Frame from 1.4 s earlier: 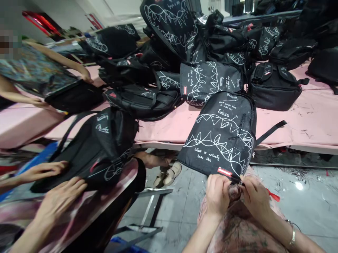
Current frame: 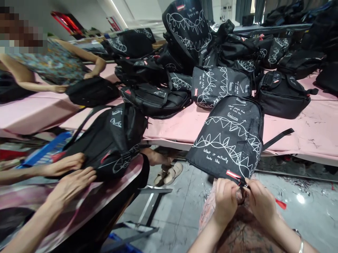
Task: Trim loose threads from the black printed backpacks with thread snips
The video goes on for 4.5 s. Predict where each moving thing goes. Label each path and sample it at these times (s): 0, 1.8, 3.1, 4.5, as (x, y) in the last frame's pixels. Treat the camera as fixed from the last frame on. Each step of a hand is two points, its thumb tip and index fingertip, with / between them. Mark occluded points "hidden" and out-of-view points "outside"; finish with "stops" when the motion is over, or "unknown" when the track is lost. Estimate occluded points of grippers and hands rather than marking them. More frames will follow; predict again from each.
thread snips with red ribbon: (244, 184) hidden (249, 180) (258, 202)

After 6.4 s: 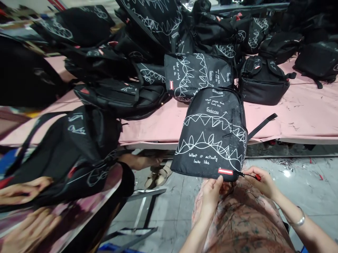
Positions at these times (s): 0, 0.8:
thread snips with red ribbon: (249, 175) (238, 170)
right hand: (245, 176)/(243, 176) (234, 172)/(233, 173)

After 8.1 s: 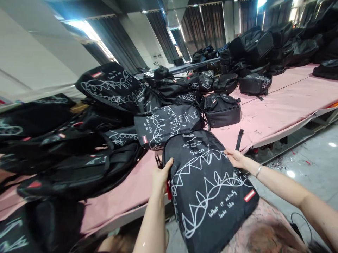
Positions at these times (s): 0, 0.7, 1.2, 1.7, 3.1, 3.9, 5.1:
thread snips with red ribbon: (160, 163) (153, 168) (206, 159) hidden (247, 162) (249, 158) (237, 163)
left hand: (174, 159)/(171, 159) (163, 162)/(166, 164) (188, 163)/(194, 158) (168, 155)/(169, 158) (178, 212)/(177, 215) (180, 213)/(179, 212) unknown
right hand: (222, 151)/(221, 154) (222, 154)/(219, 150) (209, 165)/(210, 163) unknown

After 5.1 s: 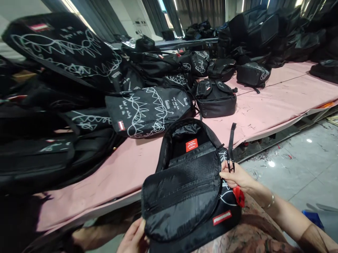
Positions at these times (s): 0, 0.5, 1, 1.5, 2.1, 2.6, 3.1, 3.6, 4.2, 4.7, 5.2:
black backpack with white scribble print: (190, 186) (189, 189) (188, 190) (185, 193) (181, 192) (182, 191) (181, 192) (182, 192) (182, 192) (180, 192) (182, 189)
thread snips with red ribbon: (231, 163) (224, 165) (224, 169) (220, 170) (213, 175) (217, 183) (220, 177) (210, 186) (216, 181) (214, 181) (213, 182)
right hand: (220, 174)/(224, 171) (214, 176)/(218, 173) (212, 186)/(216, 179) (207, 187)/(214, 181) (199, 192)/(206, 187) (216, 188)/(217, 184) (216, 182)/(215, 191) (208, 185)/(202, 188) (207, 187)/(214, 189) (199, 193)/(209, 192) (216, 184)/(213, 182)

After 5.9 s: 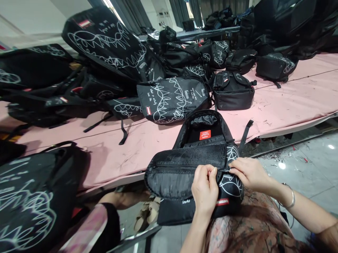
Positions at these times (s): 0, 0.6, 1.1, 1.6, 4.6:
black backpack with white scribble print: (202, 167) (202, 167) (202, 168) (203, 167) (199, 194)
thread snips with red ribbon: (226, 169) (233, 159) (224, 153) (220, 149) (209, 187)
left hand: (214, 169)/(216, 174) (225, 180)/(222, 181) (209, 169)/(211, 170) (208, 172)/(208, 172) unknown
right hand: (231, 170)/(230, 170) (227, 162)/(226, 161) (221, 156)/(218, 156) (213, 157)/(218, 157) (218, 180)/(216, 181)

